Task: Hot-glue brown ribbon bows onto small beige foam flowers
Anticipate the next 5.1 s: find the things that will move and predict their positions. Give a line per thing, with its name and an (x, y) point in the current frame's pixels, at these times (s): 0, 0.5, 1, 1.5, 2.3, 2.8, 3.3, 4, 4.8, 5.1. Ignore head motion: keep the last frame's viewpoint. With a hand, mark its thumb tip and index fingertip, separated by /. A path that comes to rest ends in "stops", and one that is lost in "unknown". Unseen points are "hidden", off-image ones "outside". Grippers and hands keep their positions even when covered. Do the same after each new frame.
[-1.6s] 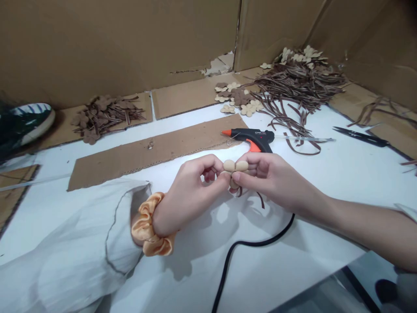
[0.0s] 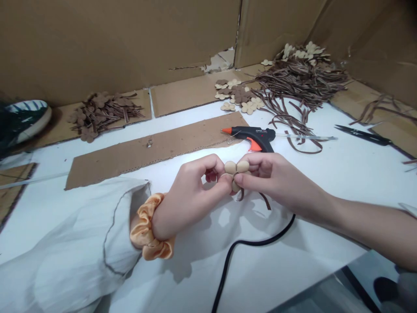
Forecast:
foam flower with brown ribbon attached: (235, 172) (237, 175) (234, 172) (236, 175) (235, 172) (231, 165) (221, 163) (213, 151) stops
left hand: (230, 176)/(225, 187) (231, 177)/(227, 189) (228, 175)/(223, 186) (230, 178)/(224, 189) (230, 174)/(223, 186) (225, 165)/(216, 177) (227, 157)/(220, 172) (215, 141)/(210, 163) stops
right hand: (235, 185)/(238, 185) (238, 186)/(242, 189) (231, 186)/(239, 186) (235, 185)/(240, 188) (231, 186)/(240, 186) (229, 190)/(233, 183) (232, 164)/(234, 181) (237, 168)/(235, 160) (256, 131)/(240, 152) (238, 161)/(242, 150)

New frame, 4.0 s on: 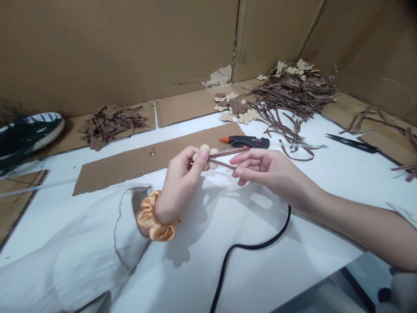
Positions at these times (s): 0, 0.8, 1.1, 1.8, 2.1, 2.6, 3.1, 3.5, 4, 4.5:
foam flower with brown ribbon attached: (210, 158) (209, 157) (210, 158) (214, 159) (216, 158) (216, 154) (217, 160) (219, 163) (214, 157) (215, 159)
left hand: (211, 149)/(207, 169) (208, 148)/(206, 167) (208, 150)/(205, 168) (213, 151)/(208, 170) (209, 151)/(205, 174) (209, 156)/(213, 150) (218, 159)/(211, 147) (221, 161)/(212, 148) (216, 156)/(209, 143) (218, 156)/(208, 142)
right hand: (231, 173)/(230, 166) (247, 141)/(235, 159) (232, 167)/(236, 157) (233, 162)/(233, 161) (238, 154)/(242, 160) (257, 131)/(245, 156) (237, 164)/(237, 155) (230, 176)/(220, 185) (234, 161)/(221, 182) (230, 174)/(220, 189)

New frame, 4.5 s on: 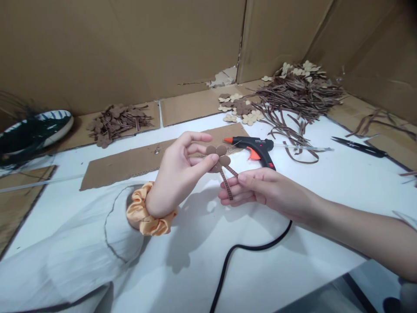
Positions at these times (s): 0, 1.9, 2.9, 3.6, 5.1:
black and orange hot glue gun: (256, 146) (258, 138) (298, 103) (293, 120) (245, 136)
beige foam flower: hidden hidden (230, 112) (211, 147) (204, 139)
left hand: (222, 156)/(212, 142) (17, 61)/(30, 57) (236, 110)/(231, 106) (213, 146)/(206, 145) (210, 143)/(204, 128)
right hand: (233, 175)/(222, 189) (265, 154)/(277, 166) (288, 127)/(299, 122) (276, 141)/(285, 153) (236, 148)/(237, 157)

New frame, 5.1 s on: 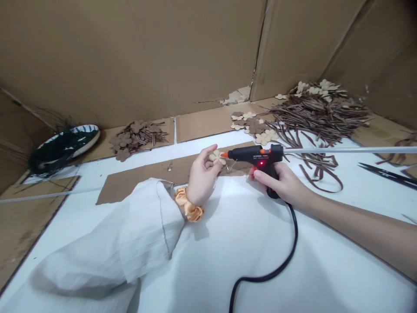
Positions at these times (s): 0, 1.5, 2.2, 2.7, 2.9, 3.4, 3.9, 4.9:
left hand: (223, 163)/(218, 146) (225, 164)/(220, 150) (225, 162)/(219, 149) (217, 160)/(218, 149) (216, 159)/(218, 149) (216, 159)/(218, 149) (217, 160)/(217, 150) (217, 161)/(212, 153)
right hand: (251, 171)/(251, 179) (251, 173)/(268, 189) stops

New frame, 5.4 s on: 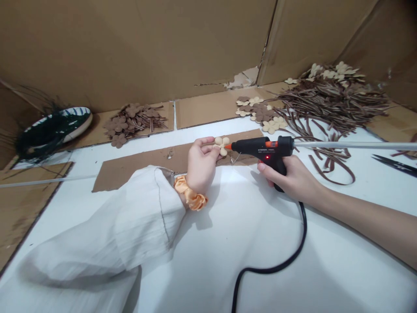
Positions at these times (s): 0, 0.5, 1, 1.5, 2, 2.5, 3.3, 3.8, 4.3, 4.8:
black and orange hot glue gun: (268, 151) (267, 151) (267, 151) (265, 152) (275, 147) (280, 157) (280, 161) stops
beige foam flower: (222, 145) (222, 145) (222, 145) (221, 146) (215, 143) (212, 148) (213, 147) (213, 148) (214, 148) (215, 154)
brown ribbon strip: hidden hidden hidden hidden hidden hidden hidden hidden (362, 70) (259, 161)
spare brown ribbon strips: hidden hidden hidden hidden hidden hidden hidden hidden (379, 41) (242, 131)
left hand: (219, 148)/(215, 141) (219, 147)/(214, 141) (219, 146)/(214, 140) (218, 148)/(214, 141) (208, 144)/(210, 138) (204, 145)/(209, 135) (213, 153)/(214, 141) (213, 157)/(214, 142) stops
right hand: (258, 166)/(274, 180) (256, 167)/(272, 178) (258, 168)/(270, 179) (257, 167)/(266, 177) (263, 161)/(274, 170) (270, 165)/(296, 180) (303, 121)/(308, 125) (301, 129)/(299, 129) (368, 65)/(363, 60) (247, 146)/(248, 144)

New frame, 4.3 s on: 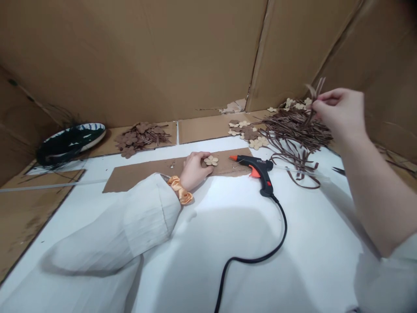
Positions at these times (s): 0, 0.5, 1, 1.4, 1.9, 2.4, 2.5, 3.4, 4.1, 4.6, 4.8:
brown ribbon strip: (312, 108) (242, 165) (237, 177) (237, 164) (233, 179) (227, 172) (227, 172) (226, 174) (228, 179) (228, 184) (229, 185)
spare brown ribbon strips: (318, 92) (230, 145) (223, 164) (274, 115) hidden hidden hidden hidden hidden hidden hidden
left hand: (211, 168)/(212, 156) (210, 162)/(211, 152) (219, 174)/(223, 176) (220, 174)/(222, 179) (219, 172)/(220, 181) (222, 172)/(224, 179) (222, 172)/(223, 180) (218, 168)/(225, 183) (217, 166)/(225, 178) (226, 171)/(222, 178) (225, 170)/(222, 180)
right hand: (314, 105)/(312, 101) (233, 155)/(235, 154) (226, 179)/(229, 176) (276, 123)/(275, 126) (232, 173)/(233, 175) (223, 182)/(232, 184) (222, 182)/(232, 181) (221, 178)/(227, 173) (221, 179)/(224, 172) (223, 184)/(222, 173) (222, 185)/(222, 182)

